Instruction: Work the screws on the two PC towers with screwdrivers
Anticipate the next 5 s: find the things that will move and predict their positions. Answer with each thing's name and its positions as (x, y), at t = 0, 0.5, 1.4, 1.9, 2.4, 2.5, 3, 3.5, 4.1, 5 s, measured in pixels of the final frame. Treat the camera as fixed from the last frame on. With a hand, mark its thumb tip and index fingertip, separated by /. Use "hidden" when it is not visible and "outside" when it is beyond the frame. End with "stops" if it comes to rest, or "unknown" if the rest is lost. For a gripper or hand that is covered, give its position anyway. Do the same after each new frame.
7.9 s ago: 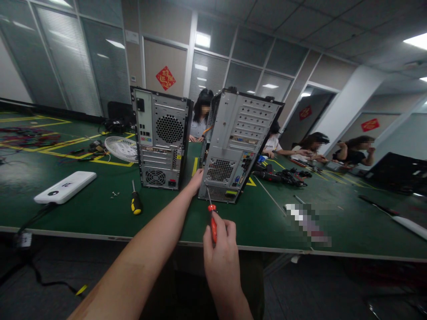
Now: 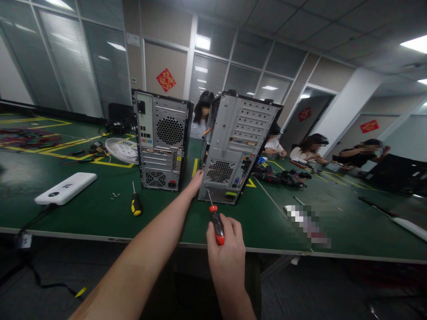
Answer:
red and black screwdriver: (216, 220) (213, 220) (213, 220) (214, 220) (242, 229) (250, 236) (245, 248) (242, 249) (242, 250) (246, 248)
right hand: (214, 224)/(215, 215) (209, 223)/(209, 215) (211, 222)/(210, 219) (212, 221)/(211, 219) (238, 230)/(237, 226) (245, 236)/(244, 233) (243, 249)/(240, 244) (241, 249)/(238, 244) (241, 252)/(238, 247) (246, 249)/(243, 245)

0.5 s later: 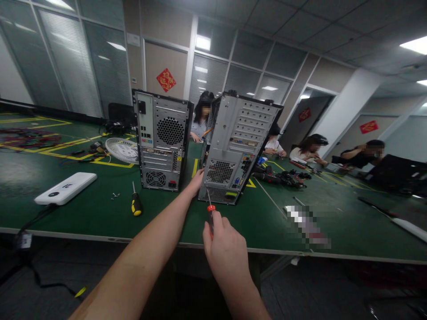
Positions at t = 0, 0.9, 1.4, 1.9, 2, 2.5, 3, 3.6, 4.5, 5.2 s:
red and black screwdriver: (213, 220) (213, 220) (214, 220) (242, 229) (250, 236) (245, 248) stops
right hand: (209, 223)/(209, 215) (211, 222)/(210, 219) (212, 221)/(211, 219) (238, 230)/(237, 226) (246, 236)/(244, 233) (243, 249)/(240, 244) (241, 249)/(238, 244) (241, 252)/(238, 247) (246, 249)/(243, 245) (245, 252)/(242, 246)

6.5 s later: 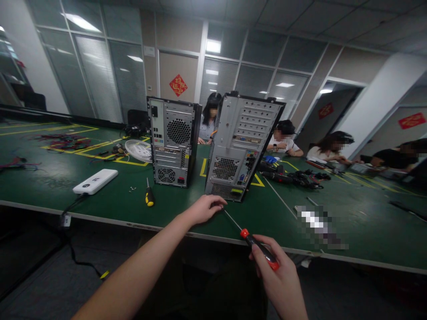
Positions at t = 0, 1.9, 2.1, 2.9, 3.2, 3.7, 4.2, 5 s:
red and black screwdriver: (254, 244) (265, 242) (265, 241) (266, 236) (264, 231) (260, 228) (261, 227) (258, 220)
small silver screw: (223, 208) (213, 205) stops
right hand: (252, 244)/(251, 239) (265, 241)/(263, 238) (264, 240)/(262, 237) (265, 237)/(266, 234) (262, 232)/(264, 227) (258, 227)/(261, 224) (258, 226)/(261, 223) (253, 222)/(255, 214)

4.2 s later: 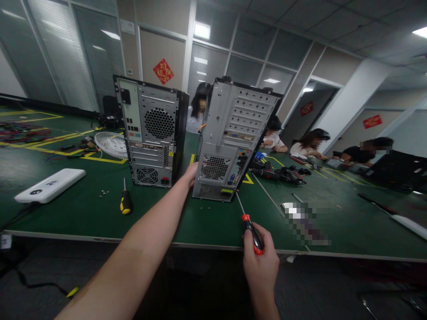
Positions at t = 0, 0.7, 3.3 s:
right hand: (248, 230)/(251, 225) (244, 226)/(245, 217) (248, 233)/(248, 222)

